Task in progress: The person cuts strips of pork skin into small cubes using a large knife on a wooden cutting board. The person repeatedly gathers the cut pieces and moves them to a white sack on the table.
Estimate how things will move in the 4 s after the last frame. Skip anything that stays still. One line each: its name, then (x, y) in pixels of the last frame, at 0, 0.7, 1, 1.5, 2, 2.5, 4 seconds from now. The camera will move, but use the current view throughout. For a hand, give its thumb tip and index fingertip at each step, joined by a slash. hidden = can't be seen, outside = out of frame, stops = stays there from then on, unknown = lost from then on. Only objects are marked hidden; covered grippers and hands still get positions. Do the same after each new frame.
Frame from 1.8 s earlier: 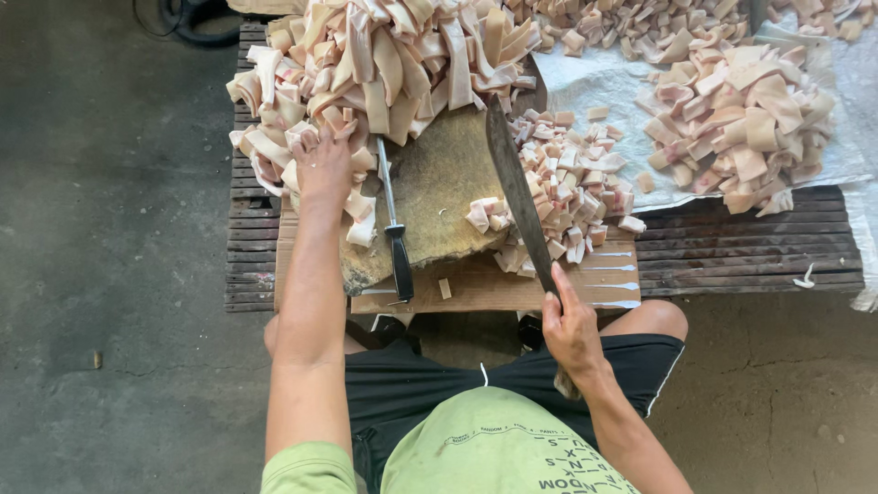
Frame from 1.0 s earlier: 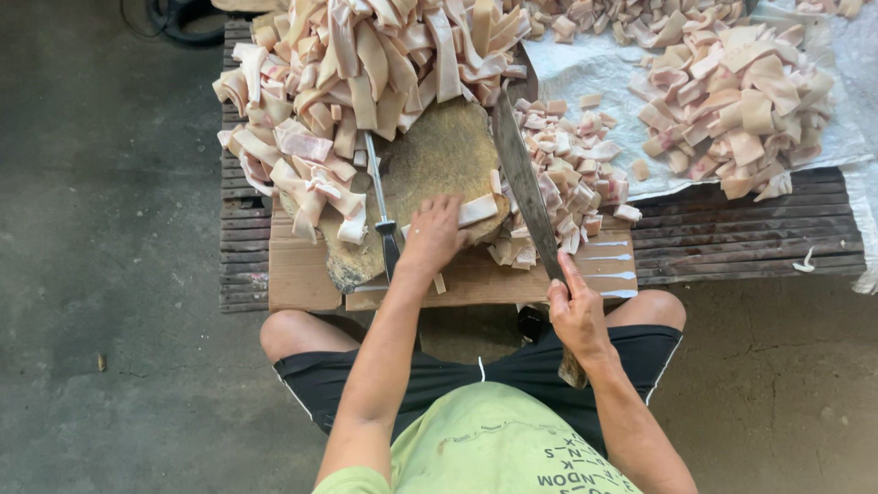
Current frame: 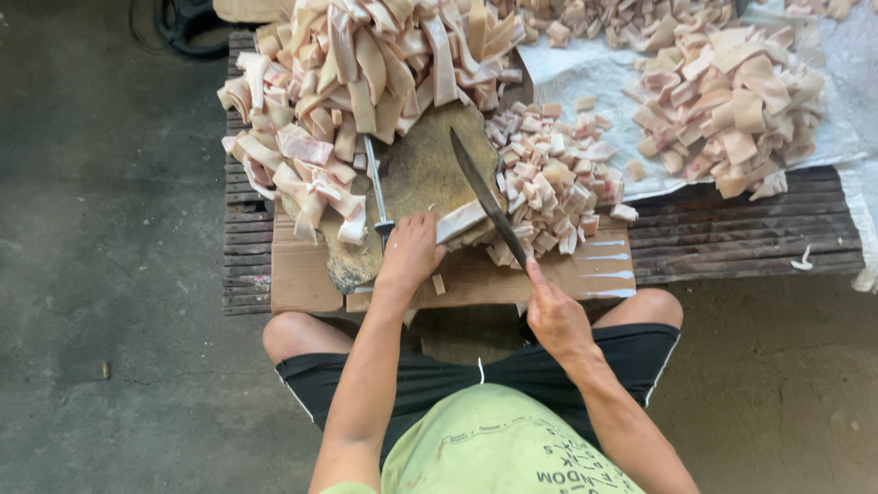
large knife with wooden handle: (509, 236) (543, 189) (492, 236) (481, 240) (476, 242) (476, 245) (498, 252)
pale pork skin strip: (462, 220) (456, 220) (451, 221) (446, 223) (441, 226) (444, 220) hidden
left hand: (440, 244)/(435, 215) (437, 239)/(432, 224) (436, 238)/(431, 223) (440, 238)/(432, 223) (441, 236)/(432, 224) (412, 236)/(403, 218) (308, 194)/(296, 193)
right hand: (535, 293)/(534, 253) (550, 290)/(565, 259) (519, 295)/(520, 255) (513, 300)/(511, 267) (509, 302)/(508, 265) (509, 307)/(509, 271) (529, 302)/(527, 268)

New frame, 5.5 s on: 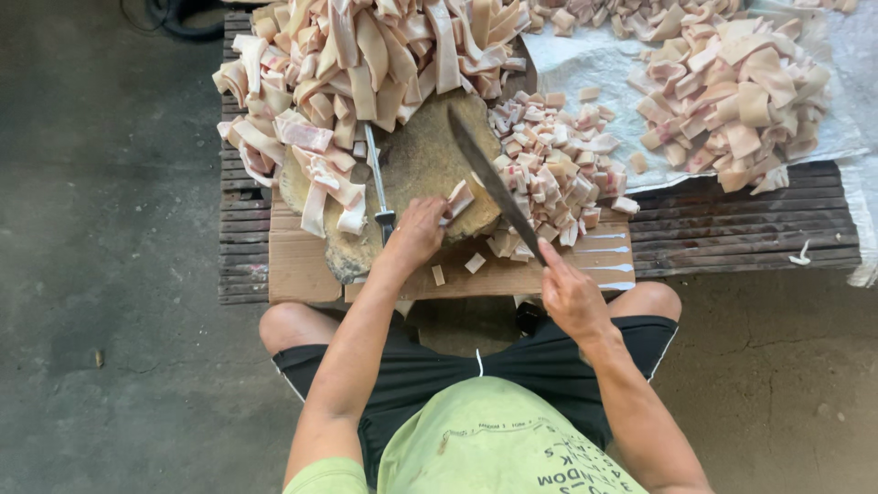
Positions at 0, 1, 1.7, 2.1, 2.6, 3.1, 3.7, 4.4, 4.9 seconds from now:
large knife with wooden handle: (516, 217) (505, 223) (498, 201) (500, 198) (478, 255) (546, 218) (553, 216) (575, 165) (544, 184)
pinkish pork skin strip: (457, 202) (444, 223) (447, 223) (441, 227) (439, 226) hidden hidden hidden hidden
pale pork skin strip: hidden hidden hidden hidden hidden (315, 166) (303, 170) (467, 210) (467, 215)
left hand: (439, 230)/(446, 209) (409, 243)/(417, 236) (415, 237)/(424, 230) (417, 232)/(424, 228) (335, 205)/(318, 193) (355, 177)/(310, 172) (307, 179)/(290, 151) (453, 231)/(451, 208) (436, 242)/(434, 226)
right hand: (545, 272)/(541, 237) (535, 291)/(536, 251) (524, 295)/(533, 261) (527, 302)/(539, 266) (519, 322)/(520, 284) (563, 273)/(571, 244) (566, 274)/(575, 243) (581, 283)/(599, 251) (556, 287)/(575, 255)

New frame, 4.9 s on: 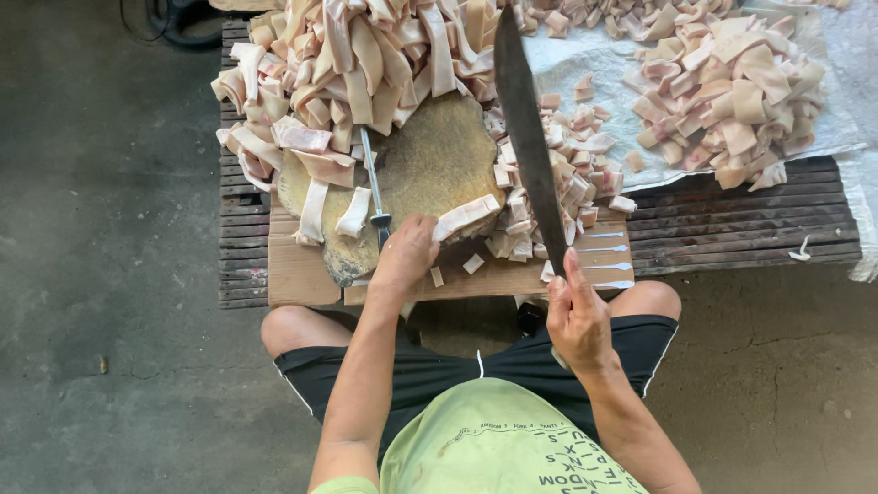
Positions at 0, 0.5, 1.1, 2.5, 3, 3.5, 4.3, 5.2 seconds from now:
large knife with wooden handle: (540, 185) (540, 182) (490, 223) (551, 219) (541, 219) (526, 190) (519, 198) (484, 242)
long white pork skin strip: (313, 211) (313, 211) (313, 211) (324, 203) (450, 212) (456, 218) (448, 226) (444, 226)
left hand: (435, 244)/(432, 228) (442, 245)/(439, 232) (445, 243)/(443, 226) (326, 205)/(316, 204) (429, 214)/(431, 211) (427, 229)/(421, 222) stops
right hand: (554, 287)/(572, 255) (553, 284)/(572, 255) (524, 291)/(526, 258) (566, 272)/(573, 242) (559, 282)/(566, 248) (545, 284)/(561, 254) (539, 294)/(552, 259) (516, 303)/(520, 265)

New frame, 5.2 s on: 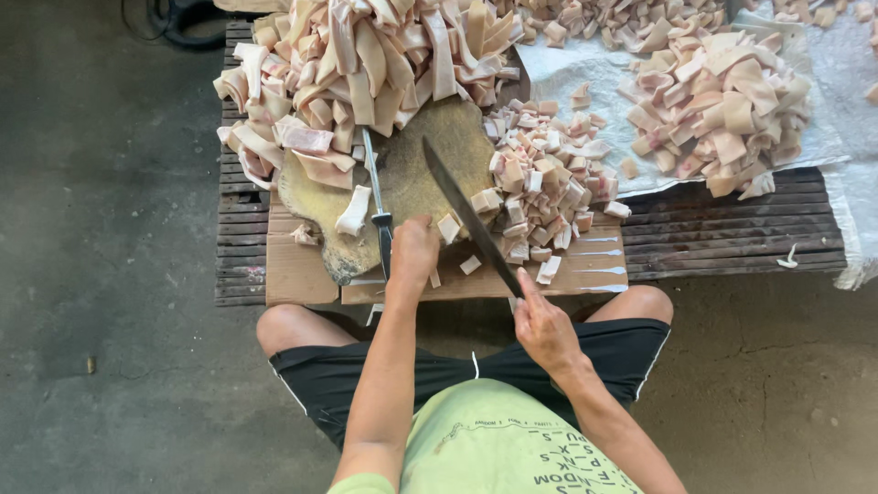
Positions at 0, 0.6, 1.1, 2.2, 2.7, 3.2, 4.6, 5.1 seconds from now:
large knife with wooden handle: (487, 244) (543, 238) (542, 233) (530, 205) (533, 195) (526, 194) (559, 219) (465, 203)
short white pork skin strip: (354, 210) (362, 209) (375, 200) (460, 227) (463, 225) (460, 223) hidden hidden
left hand: (428, 233)/(431, 224) (366, 224)/(344, 215) (380, 202)/(379, 199) (436, 249)/(434, 235) (444, 248)/(442, 241) (450, 248)/(448, 244) (417, 204)/(415, 199) (498, 208)/(492, 188)
right hand: (518, 305)/(522, 267) (561, 298)/(567, 265) (559, 291)/(567, 260) (553, 291)/(564, 258) (553, 287)/(567, 255) (549, 289)/(562, 259) (576, 268)/(586, 234) (492, 231)/(494, 214)

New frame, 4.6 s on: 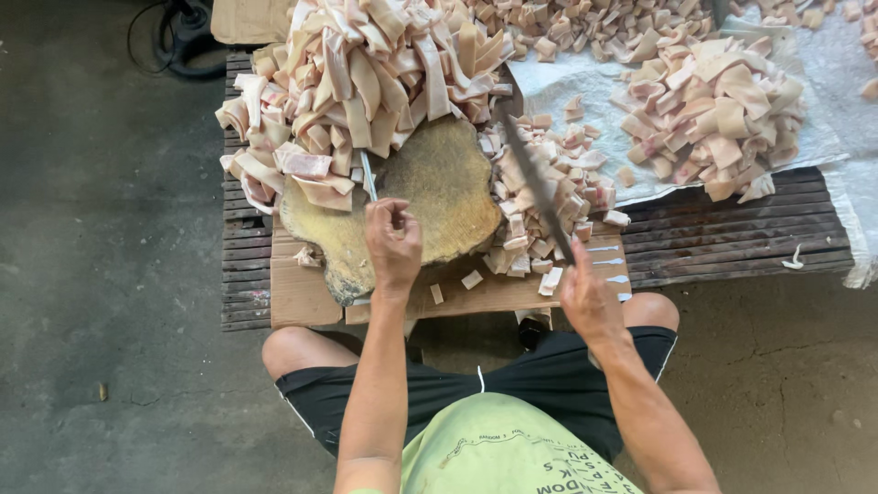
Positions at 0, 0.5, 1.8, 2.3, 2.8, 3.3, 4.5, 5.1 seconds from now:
large knife with wooden handle: (551, 222) (459, 210) (456, 183) stops
bunch of wide pork skin strips: (723, 102) (723, 102) (733, 92) (745, 87) (795, 52) (465, 24) (311, 59) (312, 81)
left hand: (408, 213)/(406, 208) (488, 214)/(482, 194) (741, 77)/(704, 63) (740, 100)/(729, 91) (793, 57)/(791, 23) (458, 27)/outside (290, 75)/(272, 65) (284, 106)/(266, 96)
right hand: (569, 271)/(578, 237) (485, 237)/(487, 220) (720, 110)/(725, 106) (758, 97)/(755, 85) (831, 56)/(801, 47) (498, 9)/(465, 12) (293, 73)/(288, 43) (290, 80)/(296, 61)

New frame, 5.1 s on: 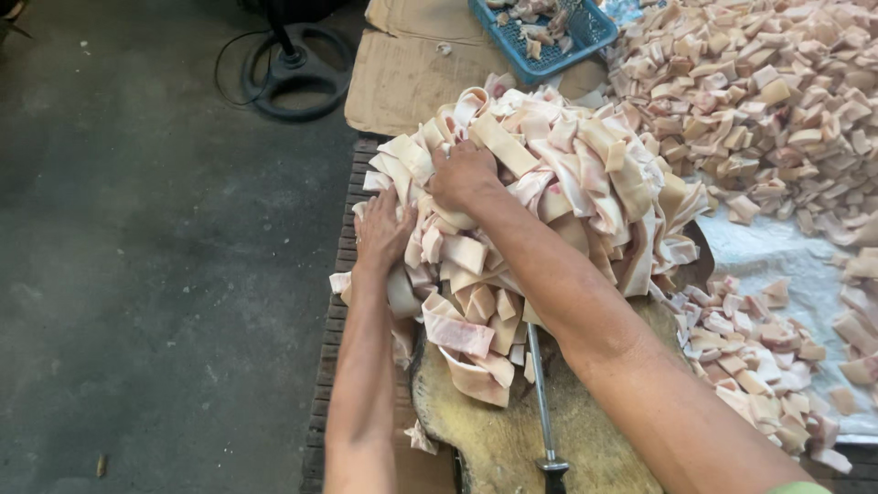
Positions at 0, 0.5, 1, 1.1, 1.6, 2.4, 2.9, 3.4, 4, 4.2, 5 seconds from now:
bunch of wide pork skin strips: (453, 172) (457, 169) (609, 168) (609, 168) hidden hidden hidden hidden hidden hidden hidden
bunch of narrow pork skin strips: outside outside outside outside outside outside outside outside (576, 172) (573, 177) (617, 189)
left hand: (415, 201)/(389, 178) (395, 183)/(385, 173) (846, 270)/(810, 177) outside outside outside outside outside (540, 140)/(505, 124) (542, 142)/(500, 123) (599, 147)/(571, 105)
right hand: (437, 179)/(444, 150) (436, 163)/(437, 151) (841, 260)/(849, 240) outside outside outside outside outside (589, 159)/(597, 115) (578, 155)/(603, 98) (739, 131)/(733, 121)

